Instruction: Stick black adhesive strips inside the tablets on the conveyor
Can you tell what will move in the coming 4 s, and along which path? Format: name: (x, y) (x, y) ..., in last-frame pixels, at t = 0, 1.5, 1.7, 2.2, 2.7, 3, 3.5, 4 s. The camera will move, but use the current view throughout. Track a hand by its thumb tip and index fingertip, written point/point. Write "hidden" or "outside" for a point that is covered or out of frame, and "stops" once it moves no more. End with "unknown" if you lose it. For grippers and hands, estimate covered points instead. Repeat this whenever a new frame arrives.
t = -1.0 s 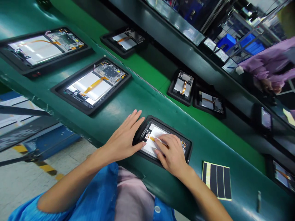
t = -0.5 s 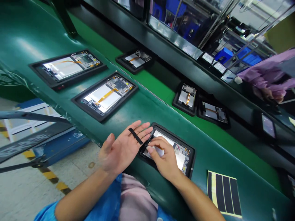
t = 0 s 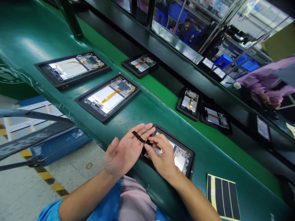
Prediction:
black adhesive strip: (136, 134) hidden hidden hidden hidden hidden hidden (126, 139)
left hand: (116, 136)/(144, 126) (140, 155)/(148, 145) (144, 158)/(151, 149) (148, 160)/(155, 149) (149, 159)/(156, 147) (149, 159)/(156, 148) (147, 156)/(152, 146) (116, 145)/(138, 136)
right hand: (147, 146)/(146, 142) (152, 144)/(154, 146) (152, 144)/(154, 146) (152, 143)/(152, 145) (153, 144)/(154, 141) (159, 138)/(157, 133) (159, 147)/(157, 141) (157, 150)/(157, 140)

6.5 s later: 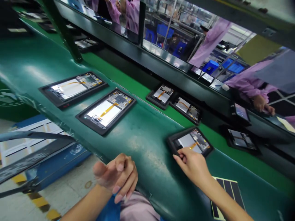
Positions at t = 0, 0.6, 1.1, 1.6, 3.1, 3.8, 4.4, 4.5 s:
open tablet in black case: (190, 145) (175, 149) (168, 158) stops
left hand: (96, 167)/(119, 171) (143, 153)/(145, 139) (148, 150)/(151, 138) (149, 152)/(151, 140) (149, 165)/(152, 156) (147, 166)/(150, 155) stops
right hand: (176, 154)/(178, 157) (179, 165)/(179, 155) (163, 181)/(166, 177) (155, 158)/(156, 159) (156, 158)/(155, 159) (154, 165)/(152, 155) stops

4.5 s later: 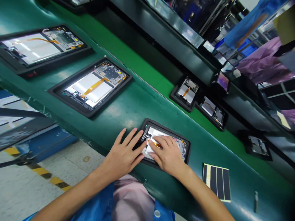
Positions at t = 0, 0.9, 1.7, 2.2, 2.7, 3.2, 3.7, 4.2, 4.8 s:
left hand: (143, 153)/(147, 143) (141, 156)/(150, 146) (92, 150)/(120, 155) (94, 149)/(124, 170) (95, 148)/(124, 167) (91, 143)/(124, 164) (95, 144)/(124, 157) (121, 148)/(132, 147) (131, 147)/(133, 132)
right hand: (150, 153)/(149, 142) (149, 139)/(150, 140) (143, 144)/(138, 142) (135, 156)/(128, 151) (134, 155)/(131, 154) (134, 153)/(130, 150) (137, 152)/(132, 152) (140, 149)/(137, 152) (142, 148)/(138, 150)

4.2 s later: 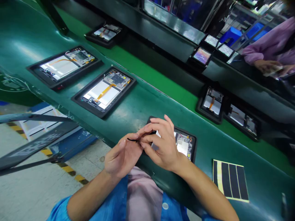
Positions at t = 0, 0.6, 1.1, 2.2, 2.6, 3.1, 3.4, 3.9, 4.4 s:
black adhesive strip: (138, 141) (138, 140) (138, 137) (151, 136) hidden hidden hidden hidden hidden
black adhesive strip: (131, 140) (131, 136) (130, 134) (126, 129) hidden hidden hidden hidden hidden
left hand: (127, 138)/(135, 137) (135, 138)/(137, 125) (133, 135)/(134, 122) (130, 129)/(130, 118) (136, 146)/(139, 133) (145, 151)/(154, 140) (148, 152)/(155, 139) (149, 152)/(156, 140) (150, 151)/(153, 139)
right hand: (144, 141)/(141, 144) (145, 140)/(142, 142) (145, 138)/(143, 137) (153, 130)/(151, 133) (154, 137)/(155, 139) (153, 137)/(154, 137) (152, 136)/(153, 136) (152, 136)/(154, 136) (157, 128)/(157, 124)

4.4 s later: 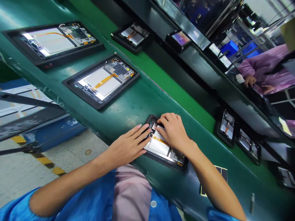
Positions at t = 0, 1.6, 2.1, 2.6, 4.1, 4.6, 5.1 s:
open tablet in black case: (165, 143) (216, 99) (225, 110) stops
open tablet in black case: (227, 126) (227, 126) (257, 137) (280, 145) (182, 149) (177, 151) (177, 149)
right hand: (157, 127)/(157, 123) (205, 118)/(205, 116) (229, 146)/(233, 145) (228, 139)/(226, 140) unknown

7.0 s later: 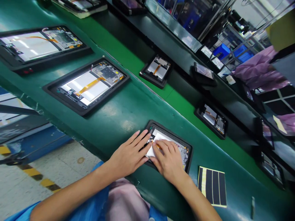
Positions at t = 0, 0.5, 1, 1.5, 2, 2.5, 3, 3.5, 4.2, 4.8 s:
left hand: (149, 157)/(153, 143) (147, 156)/(152, 143) (147, 156)/(151, 143) (146, 156)/(152, 143) (146, 157)/(151, 143) (147, 156)/(151, 144) (146, 156)/(151, 144) (145, 155)/(151, 144) (141, 159)/(152, 151) (96, 181)/(134, 140)
right hand: (151, 156)/(151, 145) (149, 156)/(151, 145) (151, 156)/(151, 144) (156, 146)/(153, 141) (151, 140)/(154, 139) (153, 139)/(155, 138) (152, 139)/(155, 138) (150, 139)/(157, 139) (156, 134)/(158, 130) (156, 150)/(153, 151)

